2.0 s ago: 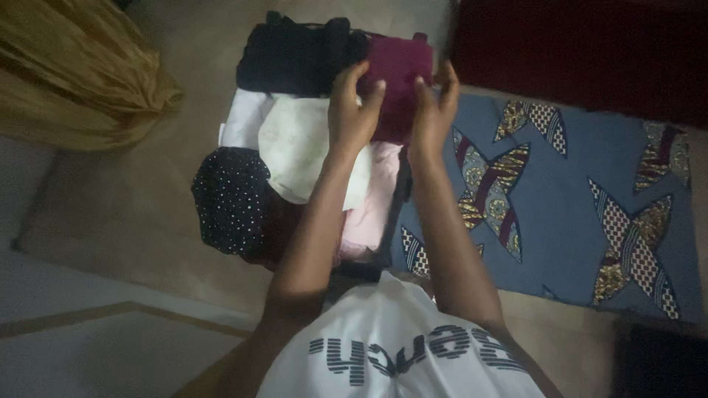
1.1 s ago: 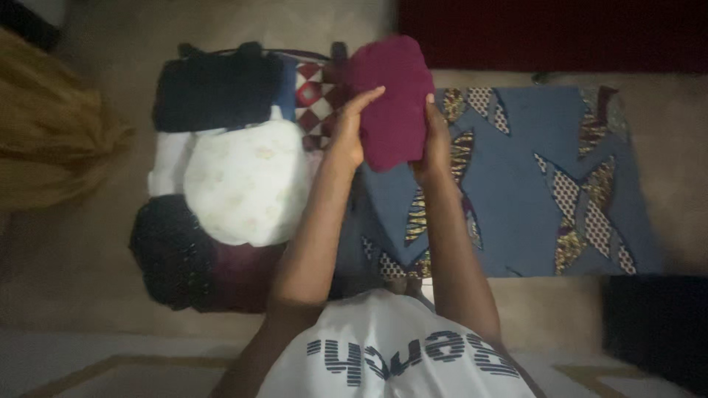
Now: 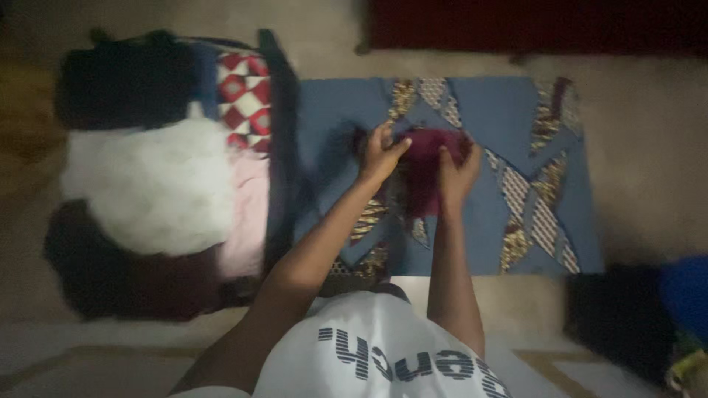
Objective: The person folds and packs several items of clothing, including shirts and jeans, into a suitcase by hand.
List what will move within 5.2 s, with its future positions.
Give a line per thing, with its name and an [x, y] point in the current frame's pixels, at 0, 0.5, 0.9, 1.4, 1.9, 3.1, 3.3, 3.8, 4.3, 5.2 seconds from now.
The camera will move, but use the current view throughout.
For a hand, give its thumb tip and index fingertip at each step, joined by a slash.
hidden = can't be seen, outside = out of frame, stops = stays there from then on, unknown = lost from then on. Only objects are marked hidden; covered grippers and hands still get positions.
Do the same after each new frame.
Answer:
magenta folded garment: [430, 171] [438, 204] stops
cream floral folded garment: [155, 188] [155, 188] [133, 213] [270, 160] [373, 182] [358, 223] stops
black folded garment: [127, 84] [127, 84] [127, 84] [127, 84] [127, 84] [127, 84] [127, 84] [127, 84] [153, 126] [286, 115]
left hand: [408, 143]/[390, 125] [168, 132]/[145, 121] [142, 162]/[129, 157] [249, 113]/[249, 91] [358, 144]/[350, 146] [308, 174]/[269, 143] [271, 184]/[226, 155] [112, 182]/[90, 163] [137, 147]/[147, 154] [266, 126]/[273, 111]
right hand: [444, 149]/[460, 135] [224, 170]/[226, 150] [182, 172]/[194, 152] [319, 123]/[310, 111] [397, 154]/[394, 152] [358, 256]/[348, 240] [333, 260]/[323, 247] [291, 182]/[269, 176] [181, 137]/[202, 119] [343, 152]/[359, 131]

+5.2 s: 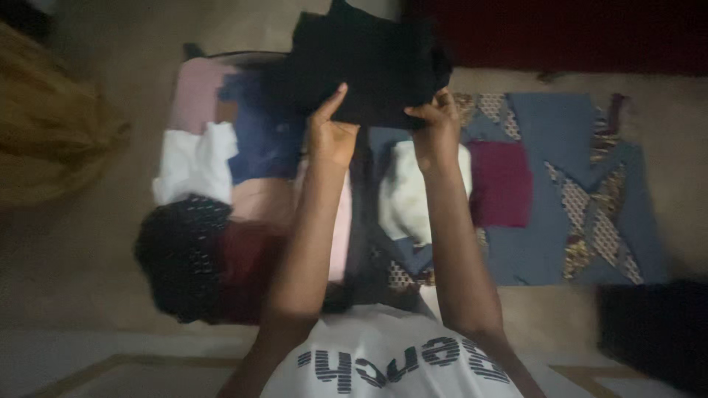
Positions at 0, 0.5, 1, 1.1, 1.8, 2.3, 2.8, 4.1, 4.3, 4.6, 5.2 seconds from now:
black folded garment: [368, 70] [426, 123] [427, 136] stops
folded blue jeans: [263, 127] [263, 127] [263, 127] [263, 127] [263, 104] [363, 85] [547, 86] [524, 150] stops
red and white geometric cloth: [319, 80] [319, 80] [319, 80] [319, 80] [319, 80] [319, 80] [319, 80] [310, 129] [316, 131] [312, 137] [495, 139]
left hand: [342, 89]/[344, 77] [406, 124]/[404, 117] [398, 149]/[394, 139] [365, 143]/[359, 130] [273, 135]/[255, 126] [341, 106]/[306, 90] [497, 97]/[464, 87] [304, 133]/[286, 130] [321, 136]/[296, 121] [316, 140]/[309, 132] [472, 132]/[470, 119]
right hand: [414, 111]/[430, 90] [455, 146]/[463, 130] [409, 124]/[432, 96] [370, 126]/[372, 108] [279, 127]/[288, 118] [396, 95]/[400, 71] [548, 114]/[551, 106] [323, 173]/[334, 139] [320, 180]/[338, 142] [334, 176]/[354, 141] [522, 154]/[512, 140]

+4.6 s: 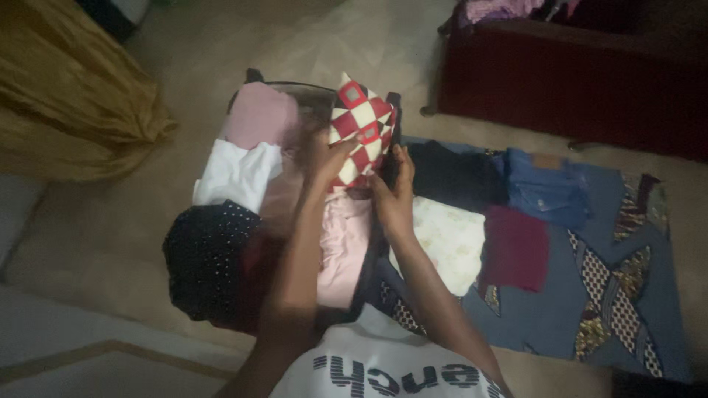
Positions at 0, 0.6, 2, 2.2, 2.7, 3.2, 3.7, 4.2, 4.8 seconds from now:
red and white geometric cloth: [361, 133] [554, 167] [581, 268] stops
light pink rolled garment: [342, 249] [342, 249] [342, 249] [339, 250] [355, 233] [466, 209] [601, 240] [619, 209] [583, 193]
left hand: [361, 137]/[354, 128] [513, 155]/[511, 144] [346, 183]/[334, 172] [329, 198]/[321, 187] [367, 221]/[359, 192] [481, 188]/[470, 167] [632, 212]/[614, 200] [628, 218]/[595, 179] [581, 228]/[573, 186]
right hand: [373, 174]/[398, 145] [558, 183]/[548, 170] [350, 205]/[350, 182] [329, 206]/[340, 179] [348, 174]/[353, 173] [505, 195]/[484, 180] [653, 230]/[632, 220] [660, 199]/[646, 196] [608, 185]/[647, 185]

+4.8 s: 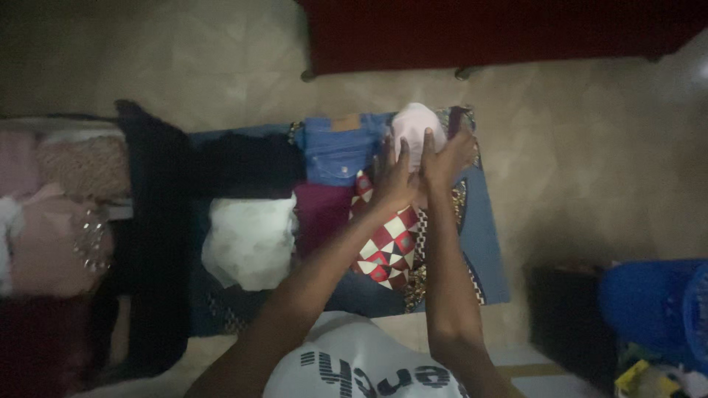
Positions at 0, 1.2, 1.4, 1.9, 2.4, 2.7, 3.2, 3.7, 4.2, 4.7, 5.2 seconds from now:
light pink rolled garment: [418, 142] hidden hidden [488, 190] stops
dusty red velvet garment: [42, 337] [107, 386] [116, 380] [156, 319] [286, 282] [434, 282] [493, 283] [456, 281] [477, 322] stops
black dotted garment: [110, 307] [110, 307] [110, 307] [110, 307] [110, 307] [110, 307] [110, 307] [110, 307] [110, 307] [132, 353] [114, 364]
left hand: [419, 178]/[402, 137] [18, 378]/outside [51, 356]/[12, 350] [22, 368]/outside [252, 320]/[248, 272] [425, 317]/[421, 276] [502, 304]/[474, 265] [448, 304]/[437, 270] [224, 302]/[204, 288] [27, 395]/outside outside
right hand: [430, 130]/[464, 122] [69, 386]/[73, 339] [75, 381]/[77, 335] [131, 325]/[139, 296] [303, 304]/[316, 268] [477, 316]/[475, 295] [544, 309]/[547, 298] [489, 288]/[517, 282] [229, 311]/[224, 294] outside/[64, 373] outside/[43, 370]

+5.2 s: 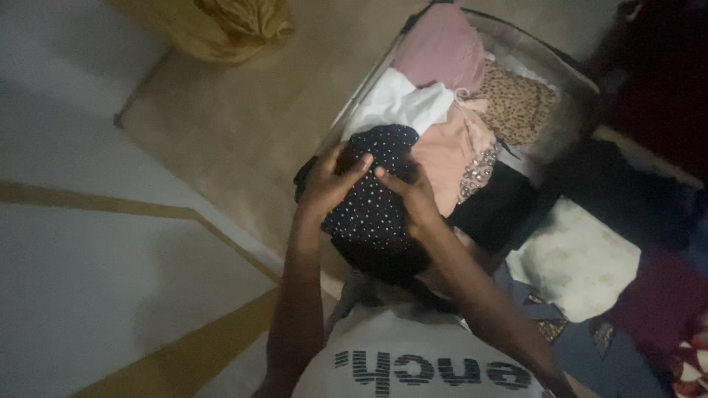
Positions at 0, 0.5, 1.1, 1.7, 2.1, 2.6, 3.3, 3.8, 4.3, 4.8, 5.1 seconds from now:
black dotted garment: [372, 193] [453, 207] [648, 312] [636, 338] stops
white folded garment: [398, 106] [398, 106] [398, 106] [398, 106] [398, 106] [409, 158] [630, 243] [562, 248] stops
peach sequined garment: [455, 153] [455, 153] [455, 153] [455, 153] [455, 153] [455, 153] [455, 153] [455, 153] [466, 168] [533, 195] [639, 241]
left hand: [369, 161]/[353, 147] [502, 188]/[480, 148] [657, 325]/[643, 286] [624, 317]/[620, 275] [481, 186]/[466, 164] [388, 163]/[363, 147] [624, 243]/[605, 200] [570, 222]/[564, 195] [450, 163]/[419, 142] [513, 184]/[516, 173] [618, 227]/[621, 205]
right hand: [381, 173]/[393, 155] [491, 199]/[488, 184] outside/[680, 296] [682, 292]/outside [472, 219]/[483, 199] [410, 160]/[409, 151] [660, 250]/[650, 231] [593, 229]/[666, 229] [471, 204]/[496, 178] [569, 208]/[537, 187] [687, 251]/[657, 226]

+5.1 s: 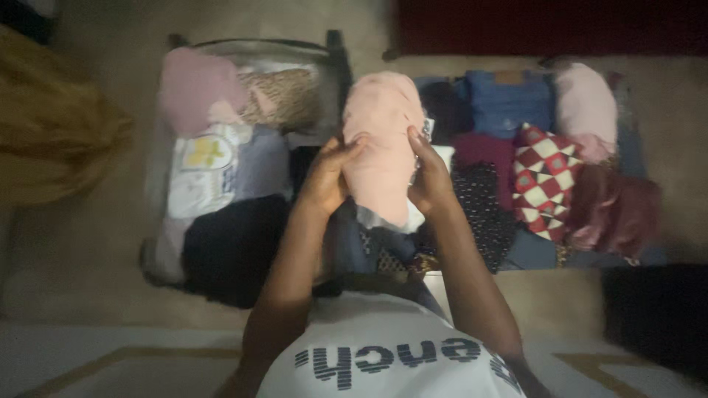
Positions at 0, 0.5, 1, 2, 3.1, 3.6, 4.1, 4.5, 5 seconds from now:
peach sequined garment: [383, 146] [423, 173] [409, 182] [431, 191] stops
mauve pink folded garment: [201, 90] [201, 90] [201, 90] [180, 87] [508, 144] [510, 171] stops
beige spotted garment: [280, 97] [280, 97] [280, 97] [280, 97] [280, 97] [280, 97] [297, 121] [293, 122] [388, 123]
left hand: [358, 145]/[361, 124] [402, 177]/[387, 159] [288, 156]/[259, 133] [195, 113]/[192, 109] [476, 171]/[467, 165] [294, 150]/[298, 144] [297, 119]/[299, 120] [287, 121]/[288, 118] [356, 132]/[361, 113]
right hand: [414, 133]/[398, 123] [438, 160]/[464, 150] [389, 167]/[411, 154] [243, 125]/[242, 115] [518, 157]/[515, 154] [416, 158]/[420, 133] [322, 170]/[323, 155] [330, 158]/[329, 148] [451, 137]/[426, 120]

